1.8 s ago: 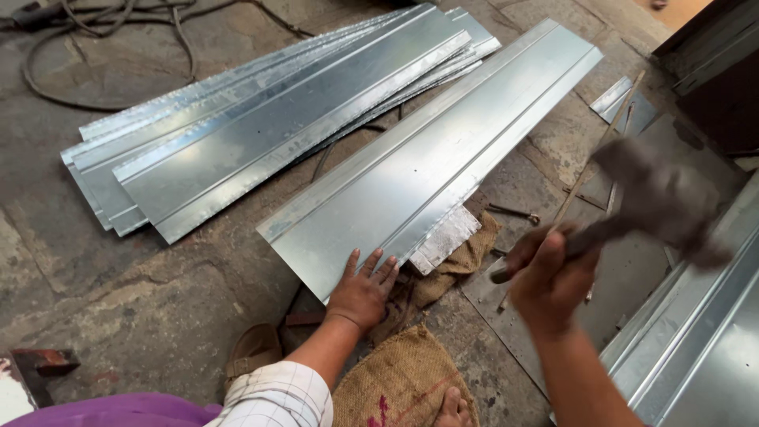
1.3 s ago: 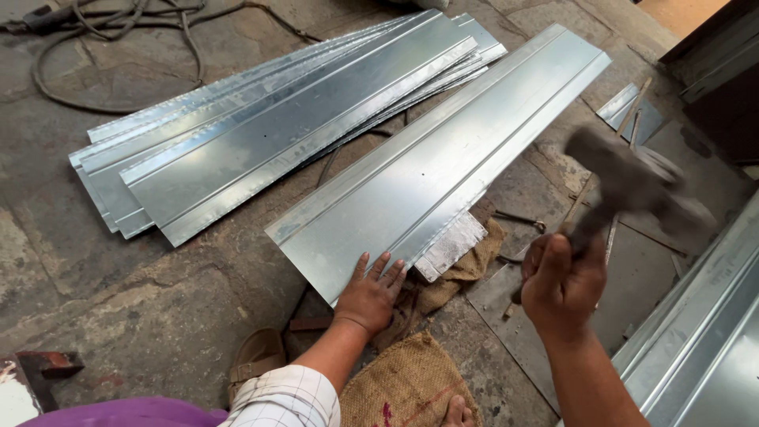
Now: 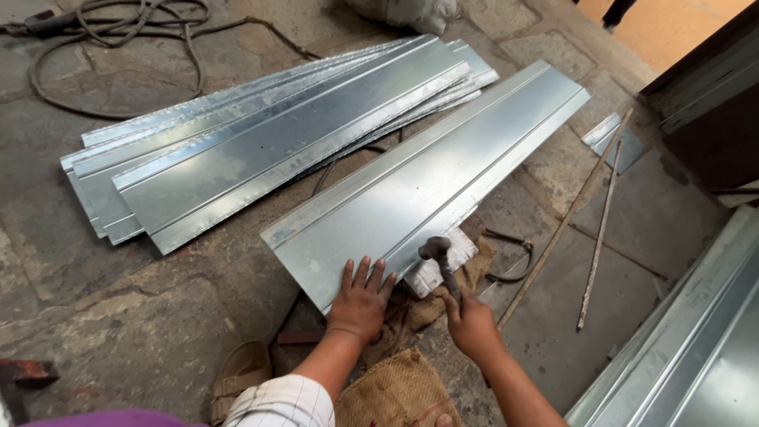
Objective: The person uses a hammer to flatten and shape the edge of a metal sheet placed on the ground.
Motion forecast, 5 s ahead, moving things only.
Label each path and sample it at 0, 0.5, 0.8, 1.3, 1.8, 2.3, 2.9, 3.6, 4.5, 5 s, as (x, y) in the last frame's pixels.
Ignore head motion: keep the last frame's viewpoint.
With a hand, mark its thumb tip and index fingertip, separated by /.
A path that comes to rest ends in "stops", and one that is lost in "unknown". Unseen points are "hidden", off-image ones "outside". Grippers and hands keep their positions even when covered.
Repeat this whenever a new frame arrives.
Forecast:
claw hammer: (449, 278) (457, 269) (568, 218) (512, 241) (449, 285) (452, 295) (607, 235) (569, 245) (466, 268) (483, 265)
long galvanized metal sheet: (436, 178) (423, 183) (419, 199) (408, 212) (413, 222) (398, 238) (402, 226) (403, 221) (406, 204) (405, 201)
left hand: (373, 299)/(392, 273) (347, 305)/(376, 284) (309, 342)/(347, 318) (287, 358)/(333, 333) (291, 380)/(317, 342) (370, 309)/(396, 269) (363, 290)/(394, 274) (362, 299)/(388, 281) (374, 293)/(381, 270) (372, 290)/(379, 266)
right hand: (451, 291)/(458, 270) (449, 286)/(448, 287) (523, 253)/(513, 268) (500, 270)/(495, 283) (446, 304)/(458, 308) (441, 302)/(448, 313) (578, 275)/(560, 273) (532, 280)/(526, 292) (464, 281)/(467, 282) (484, 277)/(477, 287)

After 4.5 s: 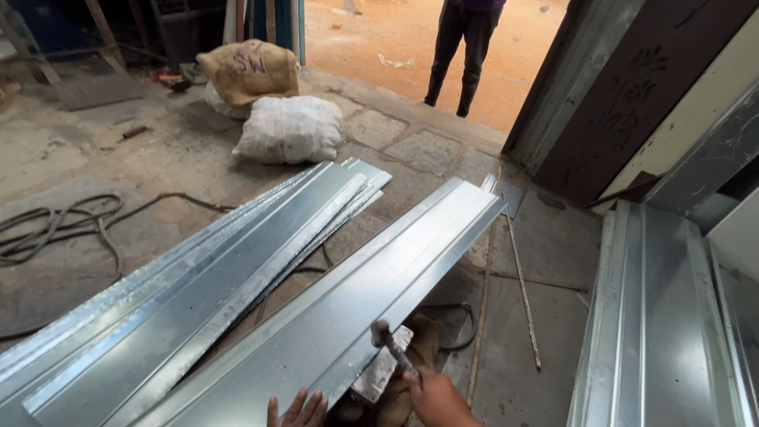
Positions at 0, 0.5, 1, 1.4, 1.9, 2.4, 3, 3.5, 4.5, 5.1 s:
claw hammer: (401, 357) (414, 348) (461, 351) (532, 272) (450, 276) (425, 303) (469, 265) (439, 299) (410, 356) (404, 354)
long galvanized metal sheet: (332, 316) (329, 313) (331, 341) (332, 339) (331, 341) (325, 347) (316, 352) (316, 358) (302, 361) (303, 366)
left hand: (330, 422)/(328, 393) (325, 419)/(324, 389) outside/(317, 417) outside/(319, 418) outside/(314, 424) outside outside/(302, 426) outside outside/(323, 418) outside/(332, 420)
right hand: (403, 372)/(408, 371) (417, 360)/(418, 372) (456, 364)/(442, 364) (512, 319)/(491, 326) (459, 319)/(455, 335) (441, 333)/(443, 349) (464, 315)/(465, 325) (450, 335)/(447, 349) (432, 351)/(433, 358) (419, 364)/(421, 375)

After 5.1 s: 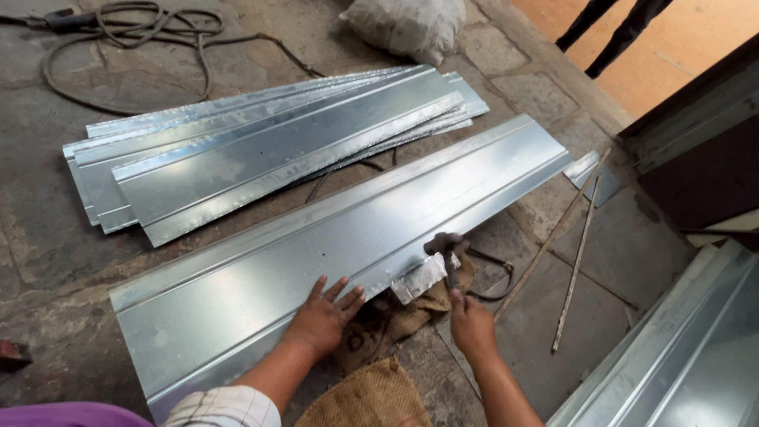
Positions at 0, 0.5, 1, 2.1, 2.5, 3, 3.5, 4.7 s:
claw hammer: (452, 275) (455, 275) (523, 264) (521, 281) (641, 256) (557, 228) (523, 235) (522, 250)
long galvanized metal sheet: (358, 242) (359, 241) (364, 240) (366, 239) (377, 231) (375, 234) (365, 237) (371, 234)
left hand: (339, 315)/(365, 296) (341, 316)/(370, 295) (349, 314)/(378, 291) (349, 316)/(372, 293) (356, 310)/(377, 292) (357, 314)/(381, 294) (357, 313)/(378, 293) (361, 313)/(384, 292)
right hand: (464, 289)/(457, 300) (473, 282)/(470, 294) (494, 289)/(482, 287) (494, 298)/(484, 298) (593, 296)/(560, 296) (528, 275)/(510, 291) (503, 275)/(496, 292) (513, 295)/(490, 306)

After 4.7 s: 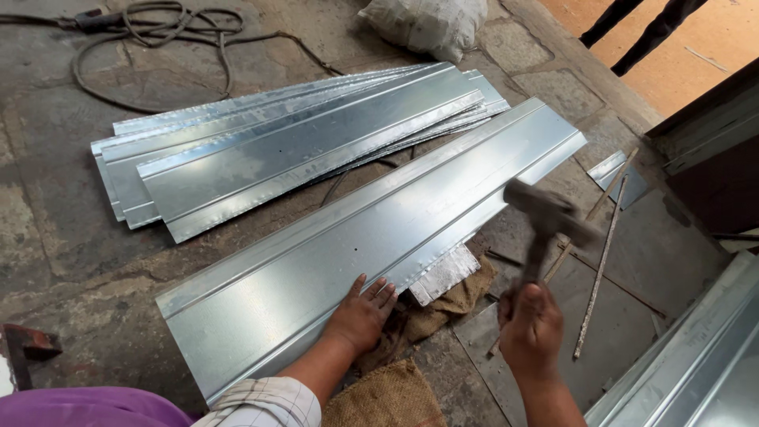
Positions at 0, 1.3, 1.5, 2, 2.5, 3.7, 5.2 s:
claw hammer: (537, 251) (435, 309) (425, 316) (573, 285) (568, 246) (464, 287) (517, 288)
long galvanized metal sheet: (384, 235) (393, 221) (398, 224) (392, 231) (390, 234) (395, 231) (406, 218)
left hand: (374, 313)/(397, 292) (339, 314)/(362, 295) (333, 317)/(356, 298) (331, 328)/(360, 309) (330, 335)/(360, 316) (359, 226)/(348, 229) (350, 189)/(323, 198)
right hand: (528, 297)/(504, 307) (445, 319)/(445, 329) (425, 332)/(431, 329) (538, 282)/(535, 283) (537, 258)/(532, 268) (457, 301)/(463, 302) (502, 296)/(504, 314)

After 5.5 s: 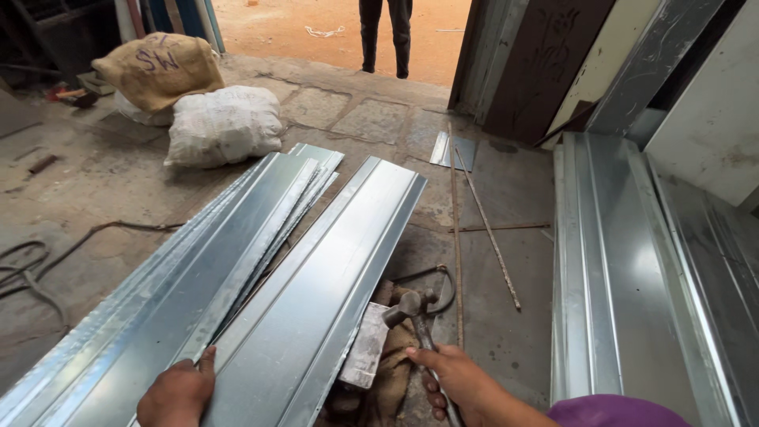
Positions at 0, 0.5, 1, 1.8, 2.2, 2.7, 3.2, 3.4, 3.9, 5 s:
claw hammer: (425, 339) (442, 377) (417, 392) (414, 401) (407, 317) (372, 335) (359, 343) (472, 355) (450, 319) (489, 322)
long galvanized metal sheet: (288, 330) (278, 359) (276, 364) (252, 416) (255, 405) (257, 410) (249, 422) (251, 424) (248, 421) outside
left hand: (210, 348)/(195, 370) (178, 375)/(170, 377) (188, 386)/(183, 384) (203, 386)/(188, 414) (190, 393)/(185, 422) (189, 396)/outside (177, 407)/outside (176, 410)/outside (172, 413)/outside outside
right hand: (410, 352)/(425, 364) (425, 391)/(435, 394) (407, 416)/(421, 422) (404, 418)/(414, 410) (401, 374)/(399, 348) (374, 370)/(380, 371) (369, 369)/(382, 384) (444, 383)/(424, 366) (412, 361)/(403, 363) (447, 352)/(435, 346)

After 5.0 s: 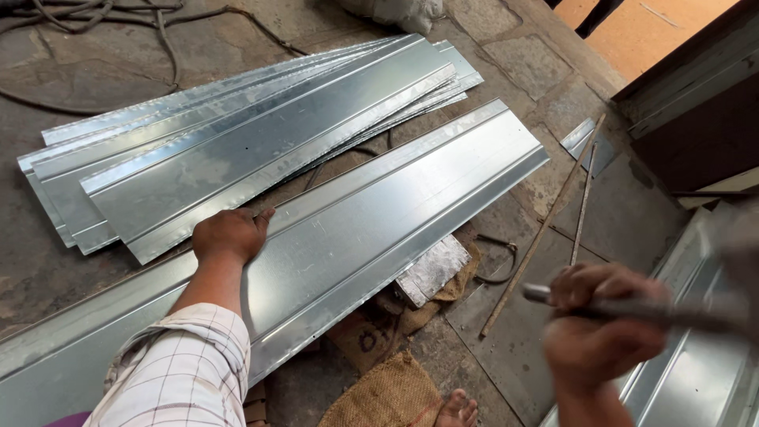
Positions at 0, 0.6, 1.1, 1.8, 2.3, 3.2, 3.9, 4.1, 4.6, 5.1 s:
claw hammer: (670, 316) (616, 325) (670, 337) (471, 270) (474, 273) (661, 297) (475, 267) (538, 223) (486, 239) (727, 314)
long galvanized metal sheet: (313, 257) (312, 255) (313, 251) (321, 250) (321, 250) (318, 247) (312, 256) (307, 265) (325, 251) (341, 245)
left hand: (270, 209)/(246, 227) (268, 209)/(248, 226) (266, 211)/(241, 231) (263, 211)/(240, 226) (259, 210)/(237, 230) (258, 216)/(235, 235) (248, 219)/(227, 232) (243, 218)/(221, 232) (250, 219)/(228, 234) (286, 210)/(268, 223)
right hand: (605, 312)/(570, 300) (531, 304)/(508, 293) (582, 314)/(557, 286) (479, 274)/(475, 274) (487, 280)/(483, 278) (592, 283)/(561, 261) (498, 277)/(486, 288) (546, 253)/(521, 274) (494, 259)/(483, 283) (679, 321)/(681, 287)

